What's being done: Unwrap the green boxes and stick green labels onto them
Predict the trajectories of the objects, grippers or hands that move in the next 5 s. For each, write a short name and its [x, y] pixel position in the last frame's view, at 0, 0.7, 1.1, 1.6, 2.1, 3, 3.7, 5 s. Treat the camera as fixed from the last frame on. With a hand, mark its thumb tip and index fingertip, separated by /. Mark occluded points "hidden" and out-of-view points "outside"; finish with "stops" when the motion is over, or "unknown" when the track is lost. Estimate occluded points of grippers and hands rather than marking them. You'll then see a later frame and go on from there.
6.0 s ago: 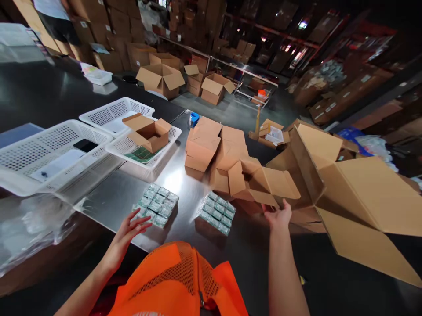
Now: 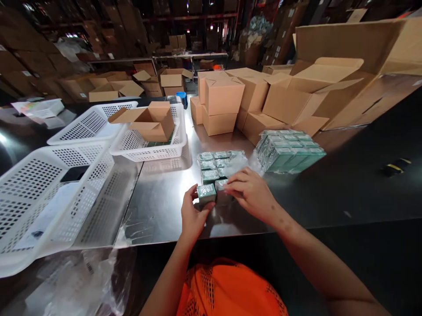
green box: [206, 194] [207, 196] [207, 197] [206, 197] [207, 196] [199, 195] [171, 214] [138, 214]
green box: [224, 192] [224, 192] [224, 192] [224, 192] [224, 192] [217, 201] [186, 221] [154, 213]
green box: [247, 186] [247, 186] [247, 186] [247, 186] [247, 186] [235, 204] [199, 226] [170, 211]
clear plastic wrapper: [239, 169] [279, 188] [259, 202] [253, 195] [269, 172] [246, 252] [212, 238] [180, 266]
left hand: [212, 201]/[196, 186] [217, 205]/[195, 189] [216, 206]/[197, 190] [218, 206]/[200, 189] [219, 207]/[196, 190] [207, 203]/[189, 195] [205, 246]/[206, 231] [147, 233]/[147, 216]
right hand: [226, 189]/[223, 190] [313, 155]/[298, 147] [255, 189]/[251, 176] [258, 176]/[262, 184] [296, 146]/[288, 145] [231, 208]/[238, 211] [194, 205]/[177, 197] [165, 236]/[163, 215]

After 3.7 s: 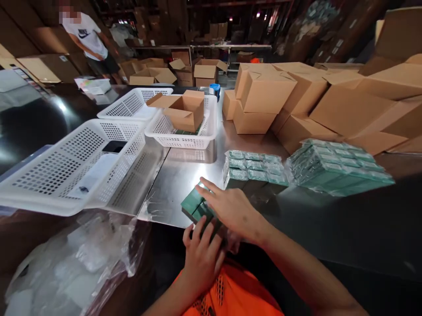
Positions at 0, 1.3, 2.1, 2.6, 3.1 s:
green box: [193, 205] [160, 196] stops
green box: [205, 215] [174, 199] stops
green box: [216, 224] [189, 201] stops
green box: [237, 180] [237, 180] [237, 180] [236, 177] [218, 234]
clear plastic wrapper: [231, 241] [191, 255] [199, 252] [205, 250] [208, 261]
clear plastic wrapper: hidden hidden [231, 180] [236, 177] [209, 225]
left hand: [219, 244]/[223, 230] [165, 216]/[167, 200] unknown
right hand: [216, 202]/[200, 189] [181, 223]/[181, 203] unknown

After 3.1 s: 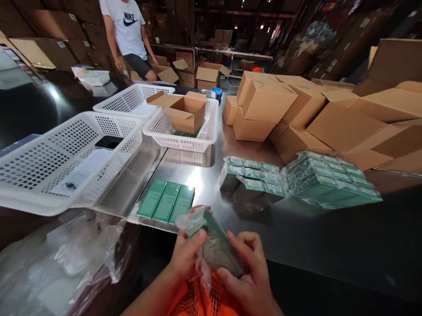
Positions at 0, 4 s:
green box: [212, 243] [194, 233]
clear plastic wrapper: [201, 230] [189, 269]
left hand: [203, 231]/[203, 215] [170, 273]/[178, 300]
right hand: [225, 264]/[230, 234] [205, 194]/[200, 196]

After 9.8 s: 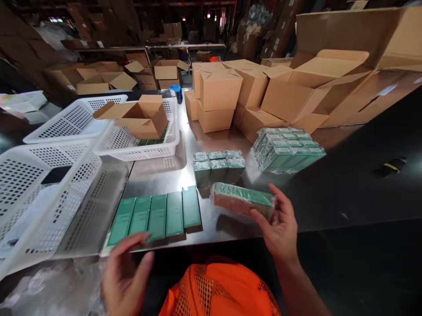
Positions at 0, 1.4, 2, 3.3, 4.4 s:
green box: [243, 201] [238, 218] [206, 205] [202, 202] [202, 202]
green box: [202, 173] [202, 173] [202, 173] [199, 218] [220, 233]
clear plastic wrapper: [241, 199] [226, 259] [195, 228] hidden hidden
clear plastic wrapper: [202, 170] [202, 170] [202, 170] [223, 207] [247, 262]
left hand: [153, 247]/[145, 231] [230, 281]/[229, 296] [189, 235]/[193, 216] [198, 230]/[190, 218] [189, 234]/[188, 212]
right hand: [251, 207]/[266, 187] [245, 192]/[241, 188] [196, 242]/[193, 216] [229, 207]/[233, 212] [233, 238]/[227, 214]

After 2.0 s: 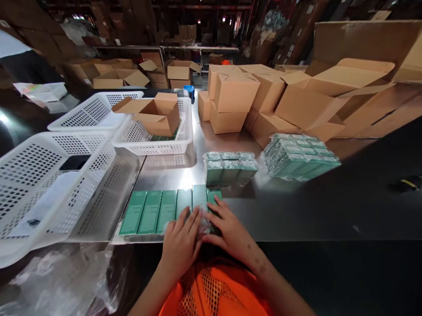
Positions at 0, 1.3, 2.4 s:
green box: [214, 172] [213, 216] [231, 233]
clear plastic wrapper: [214, 169] [236, 207] [258, 264]
left hand: [197, 232]/[203, 214] [213, 228]/[201, 216] [200, 230]/[199, 210]
right hand: [204, 241]/[202, 214] [246, 207]/[248, 213] [246, 239]/[239, 215]

